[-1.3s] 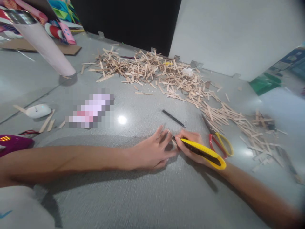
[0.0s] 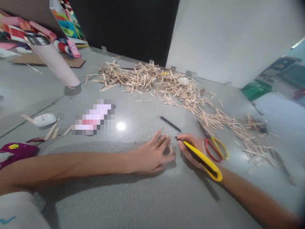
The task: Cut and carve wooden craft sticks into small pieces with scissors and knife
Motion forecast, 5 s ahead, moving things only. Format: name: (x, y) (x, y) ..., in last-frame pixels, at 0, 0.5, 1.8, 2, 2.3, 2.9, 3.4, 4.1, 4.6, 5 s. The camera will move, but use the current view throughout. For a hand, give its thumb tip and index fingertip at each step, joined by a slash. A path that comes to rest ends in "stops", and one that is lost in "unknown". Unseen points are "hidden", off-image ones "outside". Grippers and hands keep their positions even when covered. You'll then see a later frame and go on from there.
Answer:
yellow and black utility knife: (200, 157) (180, 139) (182, 152) (185, 147) (186, 144) (188, 140) (189, 139) (188, 141) (187, 143) (180, 150)
wooden craft stick: (171, 149) (164, 139) (166, 150) (166, 137) (165, 123) (160, 155) (149, 118) (156, 132) (166, 142) (165, 148)
left hand: (165, 163)/(174, 155) (159, 145)/(156, 149) (163, 151)/(157, 157) (162, 140)/(157, 145) (158, 124)/(155, 132) (154, 151)/(154, 154) (139, 118)/(141, 121) (150, 130)/(151, 134) (159, 143)/(153, 148) (160, 148)/(153, 154)
right hand: (179, 142)/(177, 143) (186, 138)/(188, 119) (181, 152)/(186, 155) (181, 149)/(187, 152) (183, 146)/(187, 148) (186, 142)/(189, 146) (187, 141)/(190, 145) (186, 143)/(190, 147) (184, 145)/(189, 148) (178, 154)/(183, 154)

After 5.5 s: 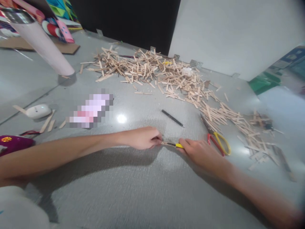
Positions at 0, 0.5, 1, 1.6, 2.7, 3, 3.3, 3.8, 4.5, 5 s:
yellow and black utility knife: (180, 146) (183, 141) (203, 140) (191, 156) (183, 140) (179, 149) (191, 132) (182, 147) stops
wooden craft stick: (165, 144) (167, 133) (177, 156) (175, 172) (187, 205) (188, 205) (179, 152) (167, 145) stops
left hand: (158, 143)/(154, 149) (159, 132)/(155, 139) (171, 151)/(171, 147) (171, 166)/(168, 164) (186, 177)/(185, 175) (186, 177)/(182, 178) (171, 150)/(170, 154) (162, 143)/(158, 150) stops
right hand: (179, 150)/(183, 149) (181, 143)/(184, 144) (185, 140)/(183, 137) (181, 155)/(177, 158) (181, 145)/(182, 163) (182, 153)/(188, 162) (182, 135)/(188, 140) (187, 148)/(188, 151) (187, 149)/(187, 152) (190, 147)/(189, 152)

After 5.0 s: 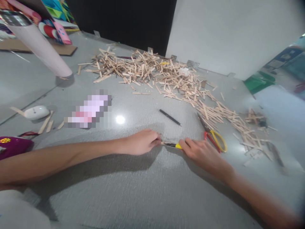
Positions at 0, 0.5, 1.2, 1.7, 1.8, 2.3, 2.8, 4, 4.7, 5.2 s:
wooden craft stick: (163, 143) (163, 143) (163, 143) (163, 143) (164, 143) (165, 144) (165, 143) (164, 142) (159, 125) (159, 127)
left hand: (160, 142)/(156, 149) (160, 142)/(156, 150) (160, 142)/(156, 149) (161, 142)/(155, 149) (161, 142)/(155, 149) (162, 142)/(158, 149) (161, 142)/(156, 149) (163, 141)/(157, 148) (165, 135)/(166, 126) (167, 139)/(167, 130)
right hand: (187, 145)/(186, 150) (189, 146)/(185, 149) (188, 144)/(184, 145) (188, 145)/(183, 145) (189, 145)/(184, 145) (187, 142)/(185, 147) (187, 141)/(185, 146) (186, 143)/(184, 146) (180, 147)/(171, 141) (180, 153)/(172, 145)

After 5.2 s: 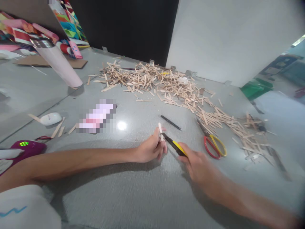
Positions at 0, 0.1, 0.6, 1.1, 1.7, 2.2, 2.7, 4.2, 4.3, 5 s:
yellow and black utility knife: (176, 147) (181, 146) (173, 148) (174, 148) (174, 150) (174, 150) (178, 150) (193, 158) (194, 157) (214, 174)
wooden craft stick: (161, 132) (163, 134) (161, 132) (161, 132) (162, 133) (161, 133) (163, 134) (166, 137) (165, 138) (172, 160)
left hand: (168, 143)/(169, 134) (168, 144)/(169, 136) (166, 143)/(168, 135) (167, 144)/(169, 133) (166, 144)/(170, 133) (166, 145)/(170, 132) (166, 145)/(170, 132) (171, 147)/(173, 140) (171, 148)/(170, 139) (180, 170)/(171, 159)
right hand: (181, 156)/(174, 149) (180, 156)/(174, 151) (179, 155)/(172, 147) (181, 156)/(174, 149) (178, 159)/(173, 148) (178, 159)/(172, 148) (178, 161)/(173, 149) (184, 159)/(184, 165) (184, 160)/(186, 166) (200, 175)/(203, 182)

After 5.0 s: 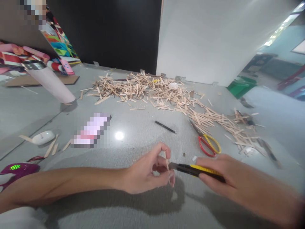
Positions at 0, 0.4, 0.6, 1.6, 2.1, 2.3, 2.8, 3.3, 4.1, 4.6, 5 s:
yellow and black utility knife: (198, 171) (201, 144) (203, 132) (198, 157) stops
wooden craft stick: (167, 164) (161, 155) (162, 161) (178, 116) (182, 91) (188, 100) (185, 130) (195, 141) (197, 143) (197, 145) (197, 146)
scissors with red and yellow handles: (204, 139) (204, 139) (204, 139) (203, 127) (203, 145) (191, 157) (191, 160) (193, 170) stops
left hand: (175, 173)/(166, 163) (171, 159)/(163, 152) (167, 154)/(166, 157) (170, 124)/(167, 129) (170, 107)/(172, 121) (171, 115)/(174, 130) (182, 134)/(178, 155) (181, 149)/(186, 167) (183, 153)/(181, 173) (181, 157)/(178, 175) (178, 158)/(171, 172)

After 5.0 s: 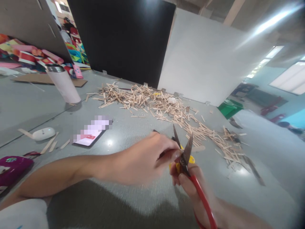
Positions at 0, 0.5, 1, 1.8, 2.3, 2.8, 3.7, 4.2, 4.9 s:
wooden craft stick: (191, 149) (191, 150) (190, 149) (185, 136) (190, 146) (191, 147) stops
left hand: (175, 159)/(169, 169) (173, 159)/(170, 171) (179, 157)/(172, 170) (186, 139)/(182, 152) (188, 155)/(182, 167) (186, 157)/(185, 171) (184, 159)/(179, 174) (182, 158)/(176, 175) (182, 157)/(175, 172)
right hand: (179, 171)/(174, 178) (176, 172)/(172, 179) (176, 170)/(174, 180) (185, 178)/(171, 164) (184, 182)/(173, 173) (186, 186)/(172, 165) (181, 172)/(172, 173) (179, 172)/(173, 178) (178, 172)/(175, 182)

